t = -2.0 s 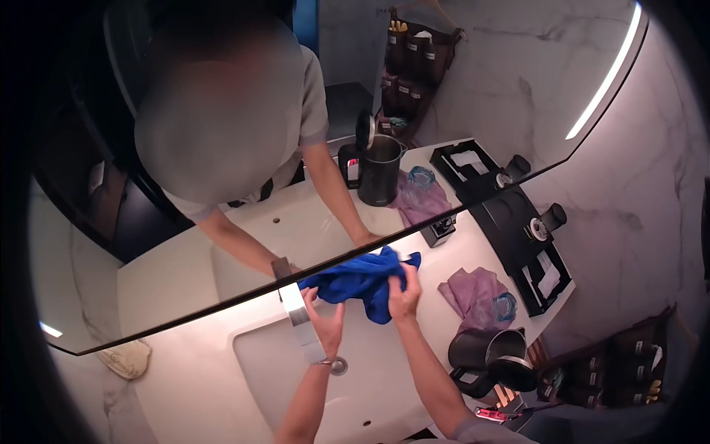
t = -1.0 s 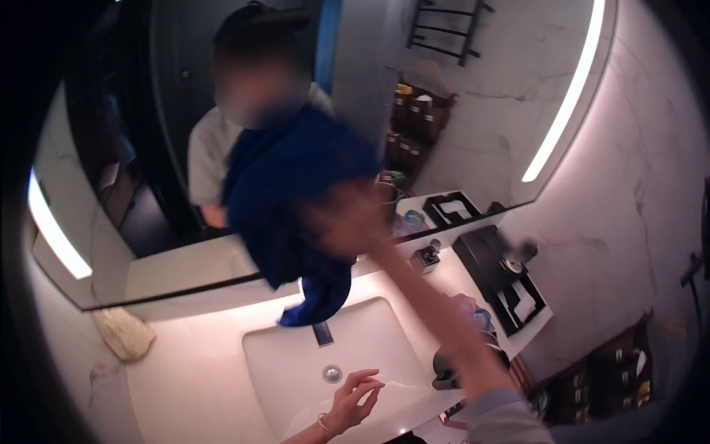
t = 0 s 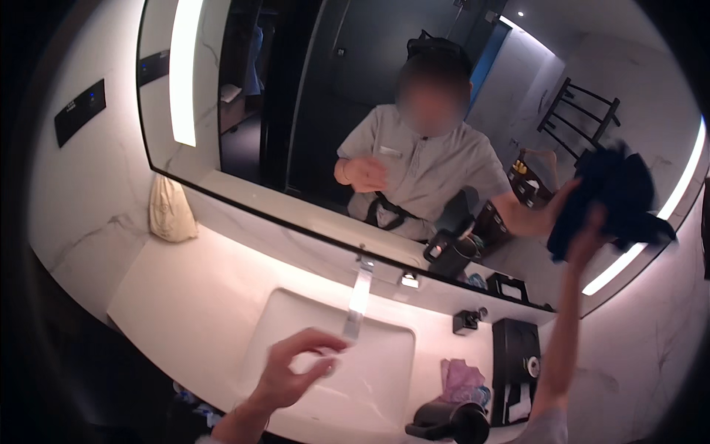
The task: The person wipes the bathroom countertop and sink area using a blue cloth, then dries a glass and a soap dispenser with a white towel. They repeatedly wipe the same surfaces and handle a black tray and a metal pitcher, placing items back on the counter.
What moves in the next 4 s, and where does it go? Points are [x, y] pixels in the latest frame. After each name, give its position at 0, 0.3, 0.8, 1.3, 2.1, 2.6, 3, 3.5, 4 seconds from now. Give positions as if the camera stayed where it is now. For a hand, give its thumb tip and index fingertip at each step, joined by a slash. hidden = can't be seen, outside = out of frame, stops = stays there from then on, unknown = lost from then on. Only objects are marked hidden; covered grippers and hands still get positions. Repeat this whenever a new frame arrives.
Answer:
blue cloth: [616, 202] [351, 239] [186, 176] [605, 154] [447, 423] [386, 409] [350, 415] [235, 390] [278, 287]
dark metal kettle: [446, 422] [446, 422] [446, 422] [446, 422] outside [262, 376] [170, 272] stops
left hand: [342, 369]/[346, 330] [163, 238]/[137, 210] unknown
right hand: [587, 223]/[612, 210] [369, 271]/[340, 261] [198, 192]/[174, 181] [560, 178]/[593, 159] [459, 437]/[459, 427] [402, 418]/[399, 414] [366, 432]/[368, 409] [234, 419]/[210, 392] [263, 305]/[269, 279]

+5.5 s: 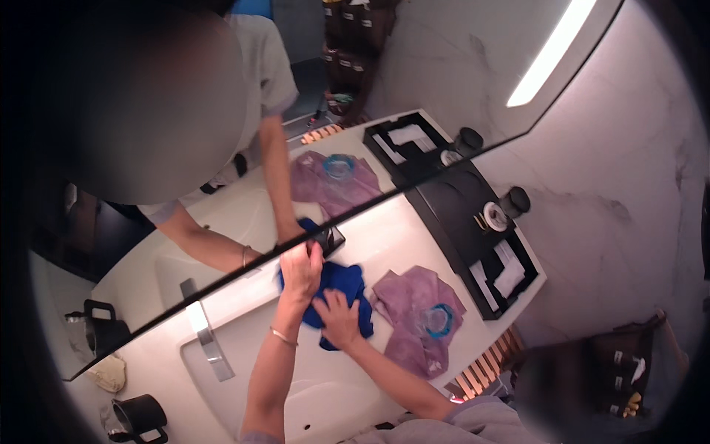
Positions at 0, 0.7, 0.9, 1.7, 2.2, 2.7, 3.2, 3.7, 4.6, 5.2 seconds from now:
blue cloth: [338, 297] [481, 340] [468, 325] [420, 300] [329, 422] [151, 368] [161, 424] outside [381, 312] [390, 322]
purple cloth: [417, 317] [417, 317] [417, 317] [375, 312] [296, 428] [170, 386] [164, 376] stops
clear glass with blue base: [435, 321] [434, 313] [438, 314] [354, 390] outside outside [188, 437] [170, 378] [163, 384] [163, 384]
black soap dispenser: [327, 242] [340, 237] [340, 237] [340, 237] [340, 237] [340, 237] [340, 237] [340, 237] [340, 237] [290, 272]
left hand: [310, 243]/[309, 236] [436, 330]/[452, 305] [434, 323]/[446, 308] [357, 393]/[337, 377] outside outside outside/[174, 429] outside [256, 411]/[256, 405] [286, 257]/[276, 252]
right hand: [324, 320]/[317, 300] [477, 348]/[494, 314] [461, 330]/[482, 302] [390, 315]/[376, 290] [332, 443]/[301, 443] [146, 382]/[130, 358] outside/[156, 428] [170, 396]/[149, 372] [365, 321]/[372, 295] [373, 340]/[380, 310]

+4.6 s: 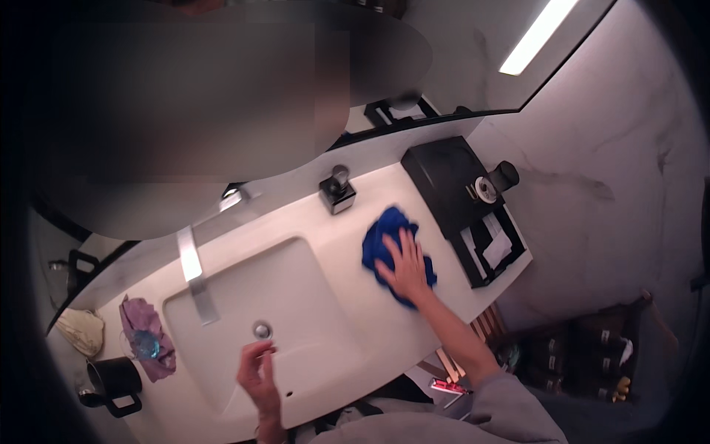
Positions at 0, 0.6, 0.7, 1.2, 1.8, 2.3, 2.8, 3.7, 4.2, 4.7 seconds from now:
blue cloth: [395, 253] [405, 261] [399, 208] [434, 321] [557, 259] [478, 151] [501, 190] [524, 223] [512, 196] [520, 187]
black soap dispenser: [337, 192] [308, 212] [313, 200] [318, 205] [335, 196] stops
black amenity box with drawer: [463, 208] [463, 208] [463, 208] [463, 208] [462, 207] [438, 227] [432, 231] [439, 223] [474, 188] [476, 188]
left hand: [266, 353]/[268, 346] [316, 185]/[308, 178] [323, 171]/[316, 168] [355, 183]/[346, 161] [436, 247]/[419, 220] [420, 276]/[402, 251] [422, 282]/[407, 256] [438, 273]/[414, 251] [458, 220]/[445, 186] [463, 187]/[444, 163]
right hand: [379, 264]/[387, 236] [387, 282]/[395, 251] [375, 215]/[392, 188] [420, 349]/[422, 325] [561, 265]/[569, 256] [467, 166]/[472, 147] [493, 197]/[498, 185] [526, 238]/[528, 224] [505, 208]/[507, 188] [504, 200]/[501, 186]

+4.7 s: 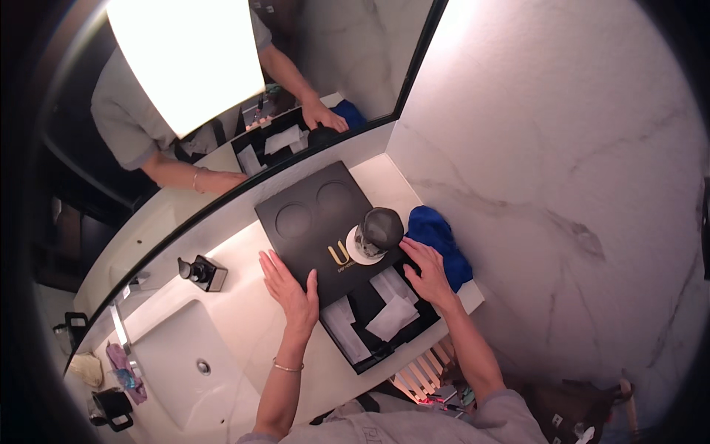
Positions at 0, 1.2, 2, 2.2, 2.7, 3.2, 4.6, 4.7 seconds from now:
blue cloth: [440, 244] [308, 300] [290, 380] stops
smoky dark glass: [378, 232] hidden [278, 362] [277, 374] [369, 422] outside outside outside
white towel: outside outside outside outside [568, 407] [515, 437] [424, 359] [401, 346]
left hand: [315, 271]/[274, 249] [272, 318]/[254, 292] [235, 360]/[273, 345] [266, 380]/[297, 372] [354, 427]/[388, 417] outside [338, 430]/[342, 408] [343, 441]/[348, 418]
right hand: [407, 268]/[404, 245] [268, 367]/[250, 347] [321, 434]/[322, 419] outside outside outside outside outside

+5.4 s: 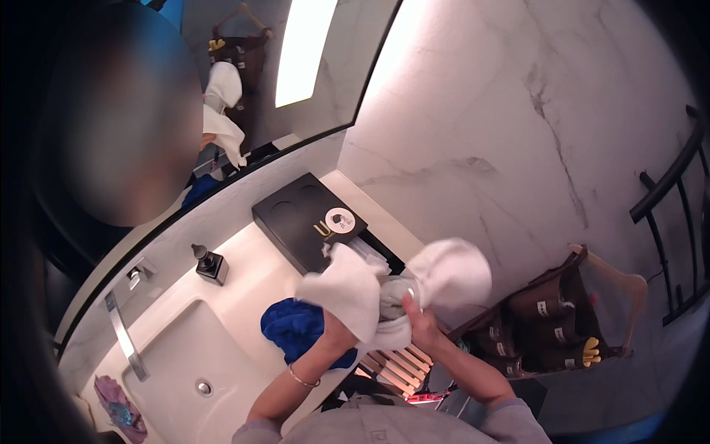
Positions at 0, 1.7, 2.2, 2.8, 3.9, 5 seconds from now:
smoky dark glass: [397, 300] [358, 352] [296, 301] [287, 274] [260, 286] [281, 280]
white towel: [394, 291] [384, 324] [357, 275] [352, 299] [375, 225] [317, 356]
left hand: [366, 306]/[355, 277] [315, 346]/[307, 324] [321, 328]/[308, 295] [296, 284]/[293, 269] [274, 313]/[265, 274] [291, 312]/[289, 264]
right hand: [398, 304]/[394, 292] [369, 355]/[365, 339] [393, 209]/[385, 211] [307, 260]/[298, 244] [401, 165]/[394, 160] [326, 312]/[322, 305]

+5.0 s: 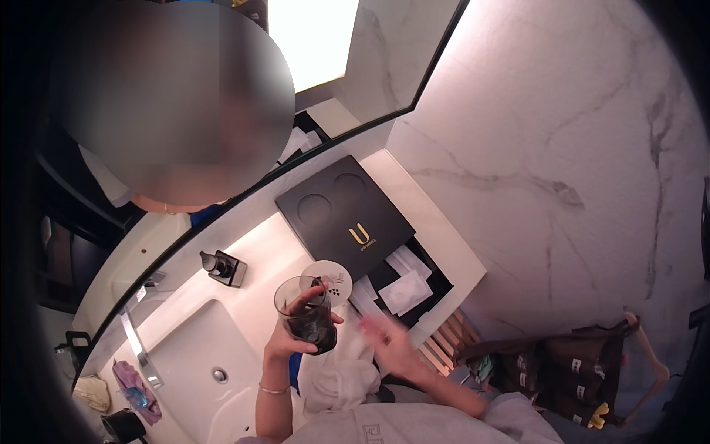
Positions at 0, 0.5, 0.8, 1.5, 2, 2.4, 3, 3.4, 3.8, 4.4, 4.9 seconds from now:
smoky dark glass: [307, 313] [319, 270] [376, 208] [389, 210] stops
round white coaster: [330, 282] [384, 226] [389, 231] [383, 230] stops
square white packet: [405, 293] [405, 293] [405, 293] [406, 293] [467, 278] [453, 297] [413, 275] [416, 286] [416, 291] [420, 296] [419, 276]
narrow white packet: [407, 263] [407, 263] [407, 263] [407, 263] [407, 263] [417, 255] [415, 250] [408, 257] [408, 255] [405, 257] [403, 258]
left hand: [317, 352]/[320, 287] [351, 300]/[325, 248] [400, 235]/[375, 193] [395, 298]/[393, 264] [404, 281]/[411, 267] [404, 265]/[409, 260] [401, 255]/[404, 251] [398, 278]/[394, 273] [398, 295]/[397, 287] [408, 286]/[401, 279] [398, 273]/[383, 256]
right hand: [358, 342]/[355, 329] [395, 231]/[400, 239] [399, 228]/[409, 235] [407, 295]/[416, 285] [471, 281]/[470, 281] [460, 292]/[460, 292] [430, 264]/[429, 277] [423, 255]/[416, 264] [426, 257]/[420, 266] [426, 265]/[421, 270] [427, 273]/[422, 275]

